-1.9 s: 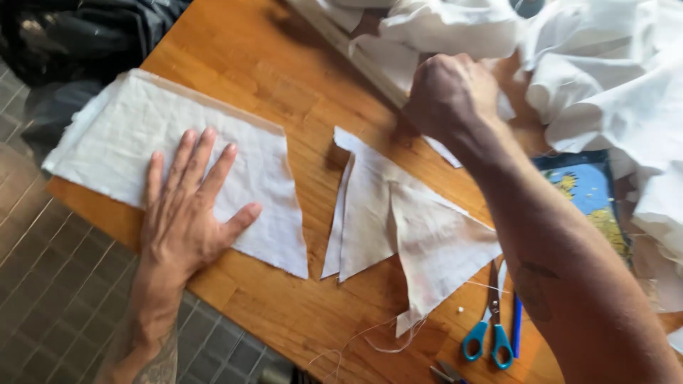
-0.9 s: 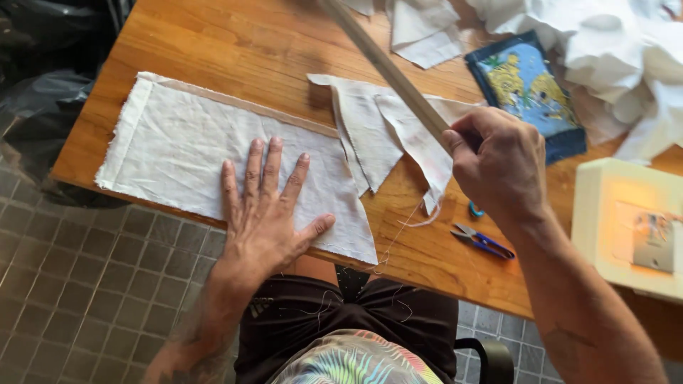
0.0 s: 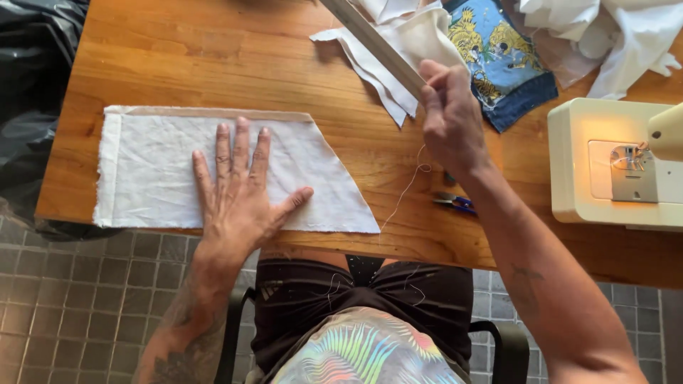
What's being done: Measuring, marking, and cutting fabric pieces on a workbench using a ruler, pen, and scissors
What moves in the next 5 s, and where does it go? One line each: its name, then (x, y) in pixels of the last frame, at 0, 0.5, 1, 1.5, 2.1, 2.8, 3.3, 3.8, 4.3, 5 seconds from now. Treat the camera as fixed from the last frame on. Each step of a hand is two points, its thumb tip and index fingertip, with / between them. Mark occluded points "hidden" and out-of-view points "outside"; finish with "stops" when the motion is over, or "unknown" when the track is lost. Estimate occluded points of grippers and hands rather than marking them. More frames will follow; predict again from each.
white triangular scale ruler: (374, 43) (295, 194) (277, 222) (273, 217) (255, 219) (247, 241) (242, 235) (297, 253) (281, 224) (283, 224)
blue pen: (477, 137) (477, 137) (477, 137) (477, 137) (477, 137) (484, 131) (519, 223) (431, 261) (424, 234) (416, 232)
cream triangular fabric piece: (427, 45) (427, 60) stops
left hand: (310, 191)/(264, 127) (255, 210)/(177, 131) (221, 230)/(211, 209) (206, 232)/(182, 195) (256, 229)/(259, 211) (247, 249)/(242, 235) (243, 244)/(240, 224) (247, 249)/(251, 234) (178, 241)/(149, 205) (191, 220)/(180, 220)
right hand: (427, 90)/(431, 89) (413, 222)/(410, 219) (374, 235)/(383, 227) (394, 224)/(399, 214) (390, 248)/(424, 194) (489, 139)/(495, 141) (498, 194)/(481, 194) (404, 253)/(401, 243) (397, 232)/(390, 214) (391, 238)/(390, 211)

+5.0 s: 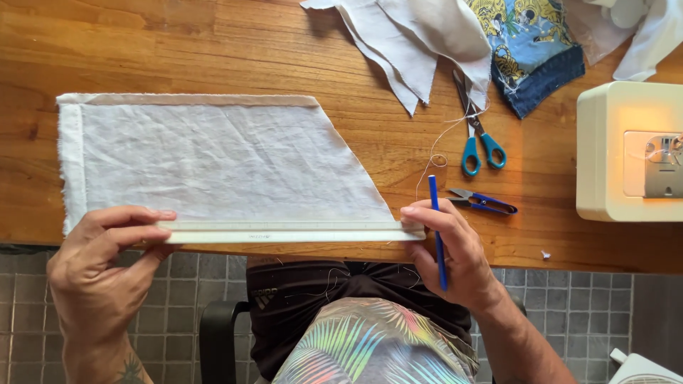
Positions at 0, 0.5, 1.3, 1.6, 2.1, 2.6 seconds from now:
white triangular scale ruler: (288, 231) (281, 238) (274, 244) (279, 244) (325, 243) (323, 244)
blue pen: (439, 235) (459, 234) (450, 239) (459, 235) (484, 234) (489, 240)
left hand: (180, 232)/(167, 235) (161, 258)/(122, 224) (171, 255)/(145, 237) (171, 267)/(141, 230) (213, 272)/(185, 235) (213, 273)/(150, 219)
right hand: (409, 239)/(409, 212) (422, 239)/(430, 210) (412, 243)/(418, 224) (424, 238)/(434, 216) (441, 246)/(469, 201) (449, 238)/(477, 204)

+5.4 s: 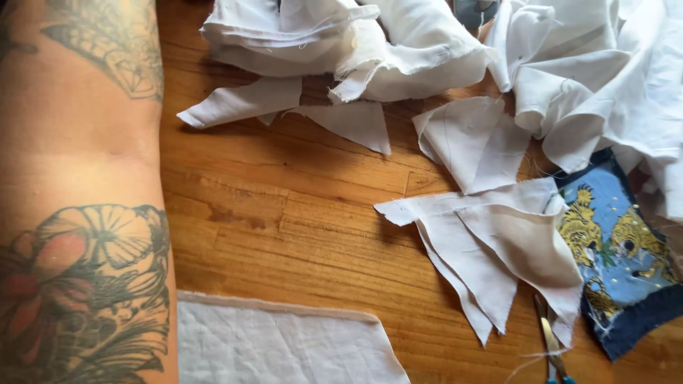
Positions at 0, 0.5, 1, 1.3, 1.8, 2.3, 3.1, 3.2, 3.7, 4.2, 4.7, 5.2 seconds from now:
white triangular scale ruler: hidden hidden (383, 344) (382, 337) (384, 366) outside outside outside outside outside outside outside
blue pen: hidden hidden (492, 347) (491, 339) (499, 374) outside outside outside outside outside outside outside
small oval remote control: hidden (67, 206) outside outside outside outside (185, 71) (190, 57) hidden hidden hidden hidden

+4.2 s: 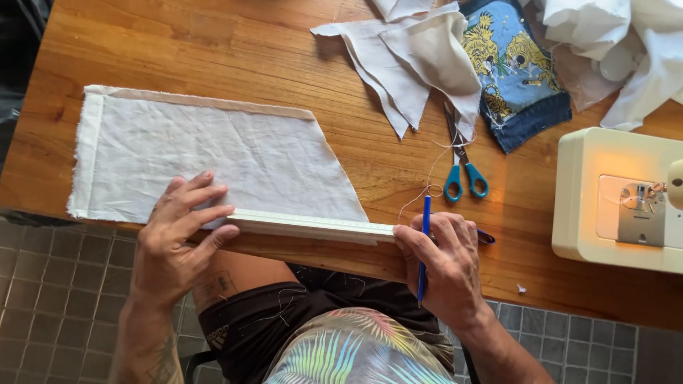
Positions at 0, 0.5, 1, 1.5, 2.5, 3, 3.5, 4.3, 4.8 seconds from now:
white triangular scale ruler: (304, 226) (309, 243) (318, 248) (318, 235) (322, 231) (329, 229) (330, 228) stops
blue pen: (424, 250) (426, 271) (433, 277) (429, 265) (430, 260) (448, 264) (347, 171) (298, 214) (298, 210)
left hand: (236, 227)/(233, 209) (232, 238)/(234, 233) (240, 243)/(241, 237) (231, 229)/(233, 224) (235, 226)/(238, 221) (237, 224)/(240, 219) (239, 223)/(242, 215) (238, 220)/(240, 216) (237, 218)/(239, 211)
right hand: (404, 236)/(396, 232) (406, 258)/(398, 249) (411, 264)/(404, 254) (407, 253)/(401, 243) (410, 249)/(402, 238) (420, 253)/(430, 229) (347, 207)/(331, 167) (282, 215)/(270, 220) (280, 210)/(271, 217)

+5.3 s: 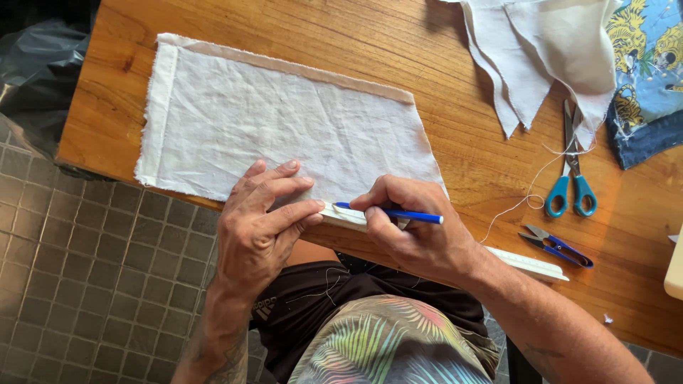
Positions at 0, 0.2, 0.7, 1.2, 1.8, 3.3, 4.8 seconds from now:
white triangular scale ruler: (430, 241) (431, 240) (433, 240) (406, 230) (448, 132) (321, 221) (330, 210)
blue pen: (388, 212) (387, 214) (387, 213) (511, 236) (554, 194) (490, 205) (436, 114)
left hand: (319, 211)/(322, 205) (319, 210)/(321, 206) (319, 210)/(323, 206) (317, 214)/(321, 207) (315, 159)/(295, 131) (315, 235)/(308, 219) (317, 218)/(315, 199)
right hand: (372, 211)/(355, 216) (374, 213)/(355, 216) (375, 215)/(357, 217) (461, 266)/(483, 238) (504, 196)/(514, 194) (453, 215)/(459, 212) (428, 133)/(406, 121)

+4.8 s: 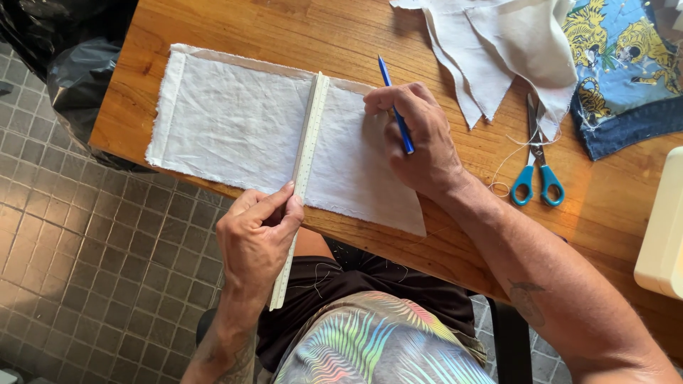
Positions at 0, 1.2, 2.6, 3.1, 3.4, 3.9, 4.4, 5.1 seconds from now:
white triangular scale ruler: (299, 187) (299, 190) (229, 32) (216, 53) stops
blue pen: (396, 105) (395, 107) (585, 34) (419, 94) (416, 113) (409, 74) (427, 75) (443, 192)
cream triangular fabric piece: (530, 45) (530, 45) (525, 23) (346, 165) (321, 153) (384, 176) (336, 148) (338, 185)
left hand: (294, 198)/(292, 181) (292, 194)/(290, 181) (231, 53)/(232, 39) (306, 146)/(310, 121) (285, 112)/(288, 116) (348, 202)/(352, 207) (276, 142)/(269, 152) (313, 138)/(318, 134)
right hand: (392, 123)/(369, 110) (396, 137)/(370, 107) (562, 48)/(568, 2) (389, 121)/(365, 101) (385, 162)/(384, 134) (394, 120)/(387, 85) (404, 116)/(393, 71) (368, 248)/(418, 187)

